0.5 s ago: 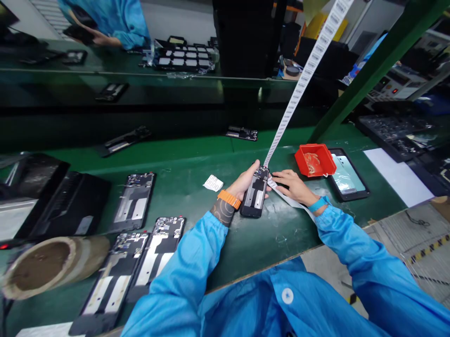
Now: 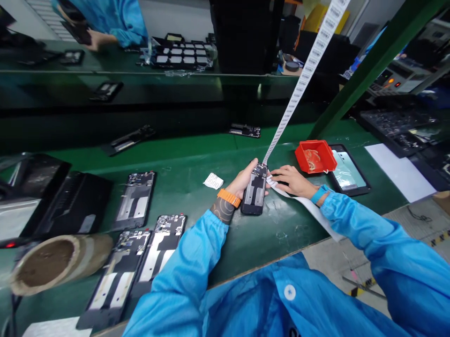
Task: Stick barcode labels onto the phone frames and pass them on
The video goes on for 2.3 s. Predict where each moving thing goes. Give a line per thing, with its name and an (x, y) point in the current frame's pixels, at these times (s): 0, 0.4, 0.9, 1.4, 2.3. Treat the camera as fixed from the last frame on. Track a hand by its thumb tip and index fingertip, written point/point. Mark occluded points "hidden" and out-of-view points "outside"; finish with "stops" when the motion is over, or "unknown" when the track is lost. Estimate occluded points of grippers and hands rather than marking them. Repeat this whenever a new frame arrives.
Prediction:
long white barcode label strip: (286, 119) (284, 121) (281, 120) (281, 130) (283, 128)
left hand: (258, 159)/(271, 174) (257, 158)/(269, 173) (257, 159)/(269, 172) (267, 161)/(273, 174) (267, 162)/(274, 175)
right hand: (275, 186)/(269, 182) (274, 184)/(267, 178) (274, 184)/(268, 181) (288, 208)/(281, 195) (284, 201)/(279, 200)

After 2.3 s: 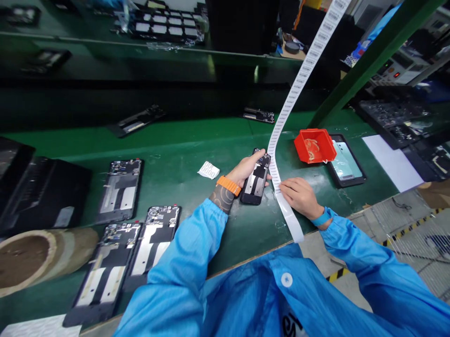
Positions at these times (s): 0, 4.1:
black phone frame: (256, 178) (162, 44)
black phone frame: (259, 114) (282, 158)
long white barcode label strip: (285, 112) (298, 103)
left hand: (266, 150)/(273, 164) (274, 165)/(273, 144)
right hand: (282, 191)/(277, 190) (278, 144)/(272, 149)

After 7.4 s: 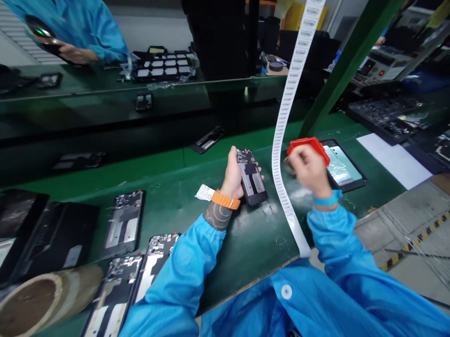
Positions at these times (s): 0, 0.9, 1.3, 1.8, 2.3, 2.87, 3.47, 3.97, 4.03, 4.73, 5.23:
black phone frame: (251, 177) (257, 182) (265, 196) (266, 198) (267, 198) (223, 176) (232, 172) (242, 162) (248, 161) (193, 122) (164, 101)
black phone frame: (210, 139) (210, 139) (210, 139) (210, 139) (210, 139) (210, 139) (210, 139) (210, 139) (210, 139) (210, 139) (263, 106)
long white barcode label strip: (283, 117) (283, 117) (281, 139) (284, 144) (281, 143) (281, 130) (281, 130) (281, 130) (281, 130) (285, 96) (282, 107)
left hand: (234, 144)/(256, 157) (259, 153)/(271, 166) (274, 167)/(280, 184) (279, 171)/(282, 186) (278, 170)/(282, 185) (226, 156)/(229, 165) (236, 160)/(239, 165) (202, 150)/(221, 150) (202, 142)/(215, 144) unknown
right hand: (292, 154)/(290, 159) (296, 215)/(289, 208) (290, 216)/(284, 213) (292, 224)/(286, 221) (299, 228)/(293, 228) (234, 193)/(246, 199) (230, 203)/(241, 208) (254, 178)/(254, 173) (262, 168)/(261, 168) (286, 149)/(279, 157) (276, 156)/(274, 162)

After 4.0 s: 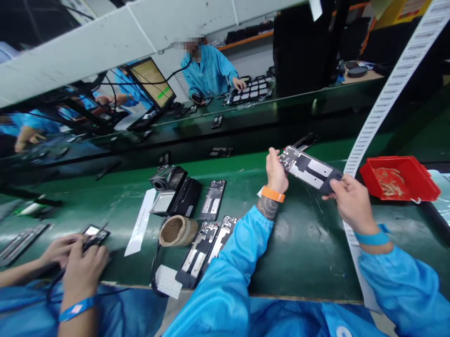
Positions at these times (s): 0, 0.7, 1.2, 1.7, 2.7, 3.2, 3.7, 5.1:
black phone frame: (311, 171) (265, 132) (248, 117) stops
black phone frame: (304, 142) (304, 142) (313, 138) (348, 171) (323, 184) (319, 186) (329, 194) (324, 189)
long white barcode label strip: (371, 126) (370, 106) (364, 117) (381, 120) stops
right hand: (328, 181)/(326, 181) (363, 165)/(350, 173) (348, 172)/(343, 178) (347, 175)/(352, 164) (337, 182)/(333, 179) (333, 187)/(334, 192) (331, 187)/(324, 186) (416, 173)/(413, 175)

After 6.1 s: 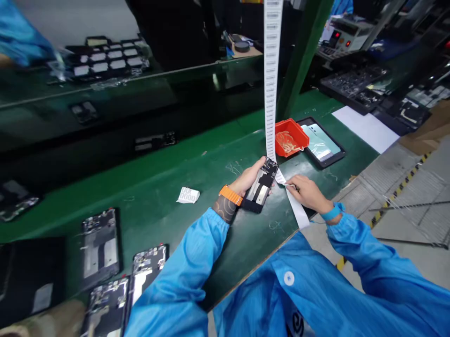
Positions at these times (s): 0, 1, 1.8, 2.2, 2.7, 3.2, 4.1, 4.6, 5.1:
black phone frame: (261, 185) (257, 184) (256, 181) (218, 166) (220, 168) (218, 166) (184, 175) (216, 170) (231, 180)
long white barcode label strip: (270, 112) (268, 118) (251, 103) stops
small barcode label: hidden hidden (294, 173) (241, 172) (225, 194) (228, 191) hidden hidden hidden
left hand: (266, 157)/(274, 176) (264, 159)/(269, 174) (243, 153)/(267, 164) (211, 148)/(221, 156) (215, 150)/(220, 156) (203, 147)/(214, 153) (126, 155)/(165, 159) (161, 153)/(201, 147) (191, 152)/(206, 154)
right hand: (287, 189)/(285, 189) (293, 201)/(285, 195) (293, 170)/(294, 172) (238, 169)/(246, 174) (220, 190)/(233, 195) (228, 187)/(240, 189) (205, 181)/(206, 185) (219, 170)/(223, 174) (215, 176)/(222, 177)

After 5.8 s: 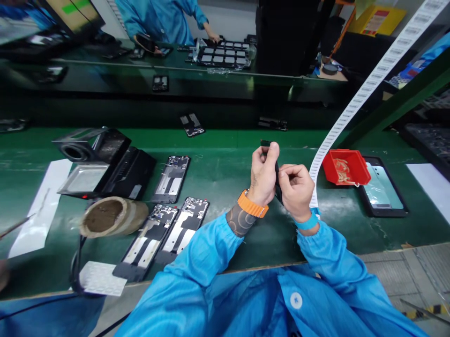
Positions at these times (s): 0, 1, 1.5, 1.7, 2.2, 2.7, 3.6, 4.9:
black phone frame: (276, 176) (272, 171) (248, 127) (238, 110) (221, 79) stops
black phone frame: (273, 123) (273, 123) (273, 123) (273, 123) (314, 99) (365, 142) (331, 154) (321, 186)
long white barcode label strip: (345, 117) (345, 117) (345, 117) (345, 117) (345, 117) (345, 117) (345, 117) (316, 126)
left hand: (273, 143)/(272, 150) (284, 158)/(282, 155) unknown
right hand: (281, 171)/(283, 174) (282, 183)/(283, 185) (304, 165)/(301, 163) (302, 165)/(298, 166) (304, 163)/(301, 167) (304, 162)/(306, 148) (307, 157)/(300, 157) (313, 208)/(308, 200)

